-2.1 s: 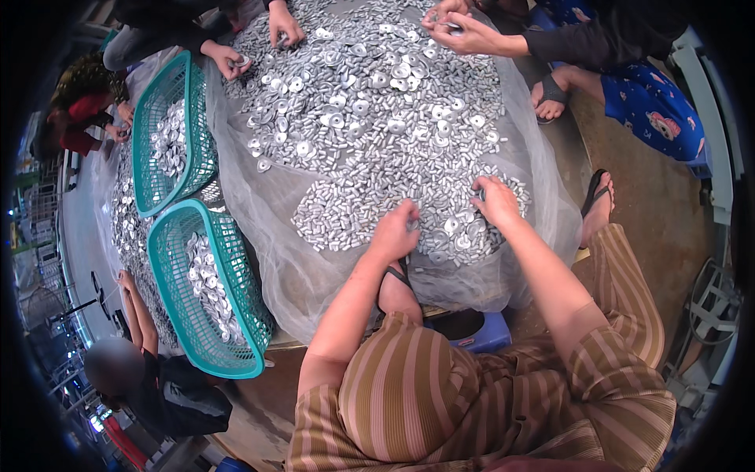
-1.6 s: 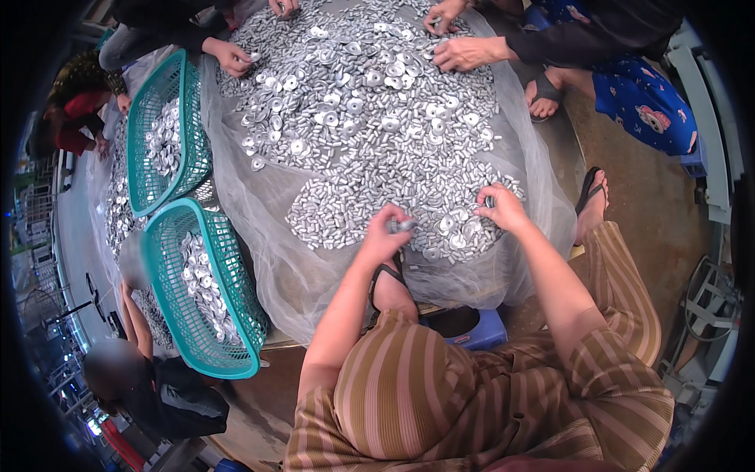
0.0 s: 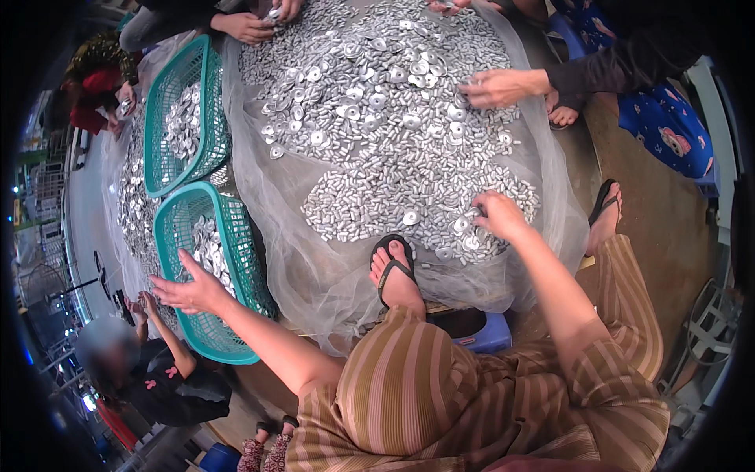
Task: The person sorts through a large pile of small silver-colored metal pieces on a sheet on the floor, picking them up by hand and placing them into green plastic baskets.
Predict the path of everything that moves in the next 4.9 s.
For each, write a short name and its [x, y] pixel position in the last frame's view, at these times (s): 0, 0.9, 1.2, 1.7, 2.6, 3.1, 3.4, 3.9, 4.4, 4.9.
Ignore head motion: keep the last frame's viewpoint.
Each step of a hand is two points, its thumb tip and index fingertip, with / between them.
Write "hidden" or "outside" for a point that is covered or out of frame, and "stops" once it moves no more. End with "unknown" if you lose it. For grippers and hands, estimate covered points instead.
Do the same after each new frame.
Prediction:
bunch of silver metal discs: hidden hidden [439, 235] [432, 219] [419, 188] [403, 209] [433, 221] [390, 227] hidden hidden
left hand: [188, 244]/[169, 255] [442, 260]/[445, 248] [453, 242]/[449, 235] [466, 248]/[466, 244] [426, 188]/[426, 187] [409, 196]/[413, 193] [433, 203]/[441, 204] [372, 204]/[389, 205] [165, 258]/[155, 262] [404, 210]/[405, 195]
right hand: [476, 221]/[480, 209] [472, 222]/[475, 208] [489, 215]/[495, 208] [495, 221]/[502, 218] [482, 209]/[489, 207] [470, 198]/[470, 190] [464, 195]/[467, 192] [428, 229]/[426, 203] [513, 192]/[520, 172] [487, 213]/[486, 194]

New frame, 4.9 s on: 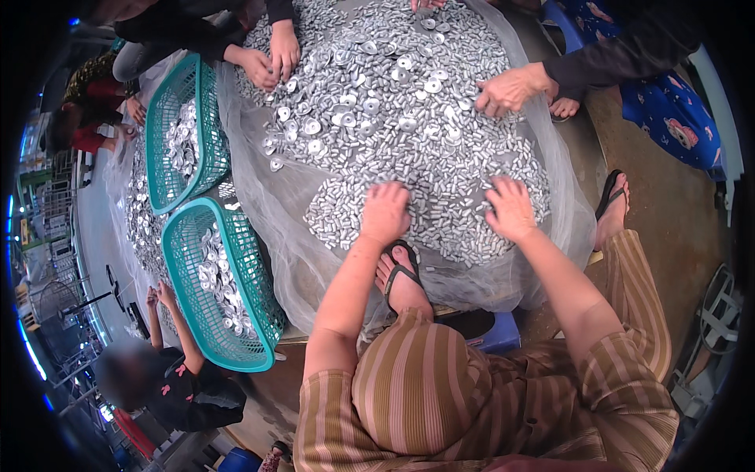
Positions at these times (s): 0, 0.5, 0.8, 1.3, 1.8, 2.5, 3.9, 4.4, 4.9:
bunch of silver metal discs: hidden hidden hidden hidden hidden hidden [398, 214] [372, 221] [377, 211]
left hand: [405, 215]/[406, 199] [393, 163]/[384, 148] [330, 107]/[305, 105] [436, 147]/[425, 120] [434, 144]/[423, 115] [422, 219]/[422, 202] [401, 222]/[397, 214] [383, 224]/[372, 218] [384, 213]/[377, 204]
right hand: [489, 212]/[488, 193] [469, 208]/[463, 187] [481, 207]/[483, 190] [476, 204]/[486, 180] [478, 211]/[486, 181] [485, 212]/[489, 199] [503, 186]/[504, 174] [478, 205]/[484, 191] [515, 186]/[517, 181]

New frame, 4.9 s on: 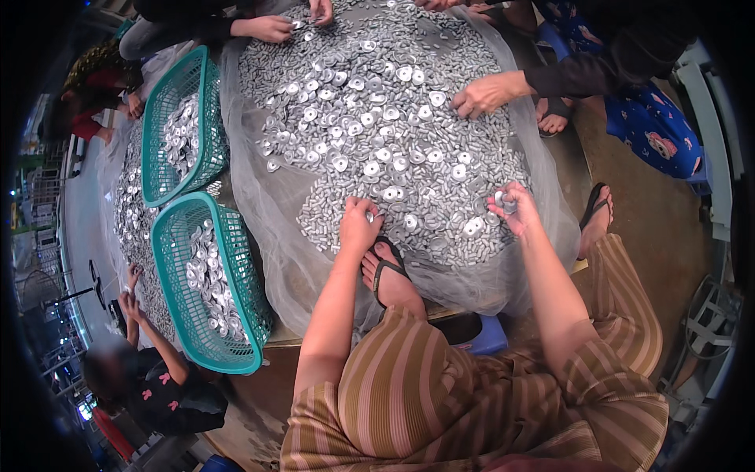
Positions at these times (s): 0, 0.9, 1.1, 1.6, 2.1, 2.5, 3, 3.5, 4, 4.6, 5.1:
bunch of silver metal discs: [370, 216] [375, 221] [384, 229] [395, 218] [362, 225] [195, 279] hidden hidden hidden hidden hidden
bunch of silver metal discs: hidden hidden hidden hidden hidden hidden hidden [401, 238] [295, 183] [316, 202] [421, 236]
left hand: [377, 218]/[370, 209] [384, 220]/[377, 224] [392, 234]/[387, 228] [393, 215]/[394, 209] [340, 207]/[356, 203] [171, 293]/[179, 268] [379, 233]/[375, 220] [400, 248]/[400, 238] [302, 187]/[298, 178] [305, 190]/[310, 188] [427, 237]/[424, 230]
right hand: [504, 196]/[506, 192] [430, 233]/[433, 220] [431, 229]/[436, 221] [427, 212]/[430, 207] [408, 219]/[408, 204] [491, 210]/[499, 202] [488, 230]/[492, 215] [499, 204]/[493, 197] [478, 233]/[486, 219] [477, 232]/[483, 224] [463, 225]/[465, 215]

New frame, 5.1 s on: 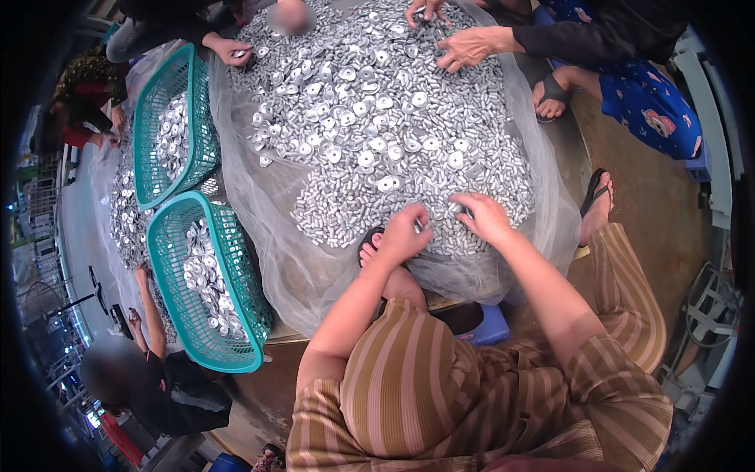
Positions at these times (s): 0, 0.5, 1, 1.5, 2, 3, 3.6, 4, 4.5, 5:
bunch of silver metal discs: [419, 225] [392, 218] [366, 211] [389, 205] [419, 230] [163, 290] hidden hidden hidden hidden
left hand: [425, 227]/[422, 220] [413, 217]/[407, 207] [383, 211]/[370, 203] [400, 219]/[396, 203] [423, 232]/[421, 229] [147, 284]/[145, 290] [351, 147]/[331, 129] [422, 201]/[421, 175] [400, 198]/[396, 188] [411, 200]/[404, 187]
right hand: [462, 213]/[464, 203] [475, 208]/[483, 208] [443, 222]/[440, 212] [454, 216]/[446, 212] [452, 192]/[453, 192] [452, 193]/[446, 167] [443, 180]/[451, 157] [443, 203]/[445, 187] [462, 184]/[462, 179] [450, 172]/[452, 169]

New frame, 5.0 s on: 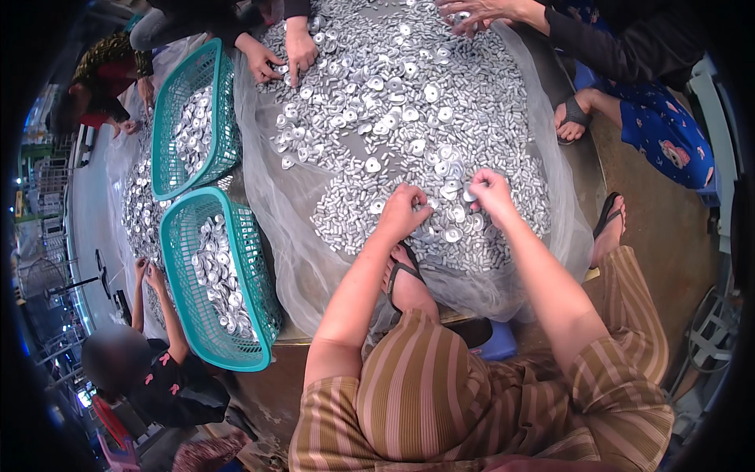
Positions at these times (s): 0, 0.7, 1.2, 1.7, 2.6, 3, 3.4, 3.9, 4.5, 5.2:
bunch of silver metal discs: [419, 205] [414, 190] [375, 203] [385, 200] [402, 196] [424, 219] [387, 224] [216, 234] hidden hidden
left hand: [432, 212]/[426, 200] [420, 198]/[412, 183] [376, 197]/[363, 199] [372, 167]/[362, 160] [414, 195]/[409, 187] [412, 187]/[431, 189] [377, 205]/[381, 201] [243, 232]/[218, 230] [416, 236]/[410, 219] [413, 232]/[410, 217]
right hand: [472, 188]/[474, 185] [470, 195]/[470, 191] [458, 170]/[466, 165] [477, 169]/[471, 155] [461, 171]/[459, 175] [417, 193]/[419, 185] [453, 177]/[443, 172] [480, 220]/[484, 218] [465, 227]/[476, 219] [450, 244]/[454, 227]

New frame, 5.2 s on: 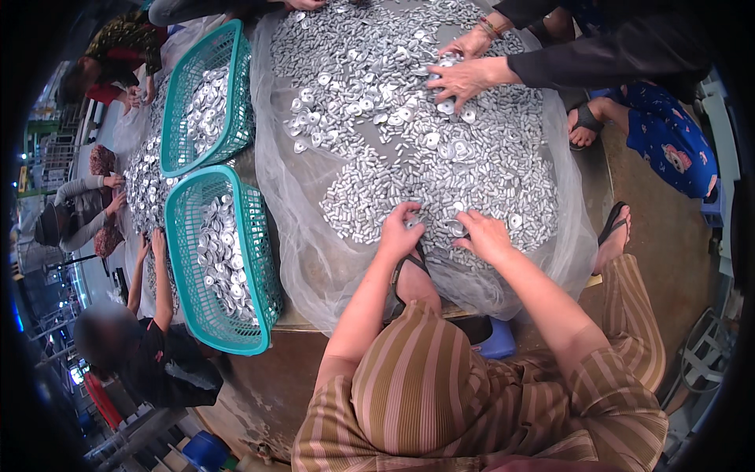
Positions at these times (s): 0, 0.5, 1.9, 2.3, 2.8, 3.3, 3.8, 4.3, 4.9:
bunch of silver metal discs: [413, 218] hidden [416, 221] [428, 220] [428, 210] [428, 202] [427, 194] [457, 196] [446, 189]
bunch of silver metal discs: [460, 229] [491, 197] [525, 211] [530, 213] [517, 222] [532, 212] [512, 226] [494, 196] [505, 197]
left hand: [421, 225]/[418, 210] [441, 254]/[437, 247] [429, 226]/[422, 215] [436, 223]/[432, 216] [408, 194]/[408, 189] [432, 210]/[429, 197] [433, 199]/[425, 187] [443, 198]/[460, 189] [450, 190]/[452, 187]
right hand: [457, 240]/[462, 223] [492, 204]/[491, 199] [517, 210]/[519, 214] [522, 218]/[524, 213] [510, 230]/[515, 215] [526, 207]/[527, 211] [500, 235]/[511, 230] [490, 202]/[497, 194] [498, 198]/[495, 184]

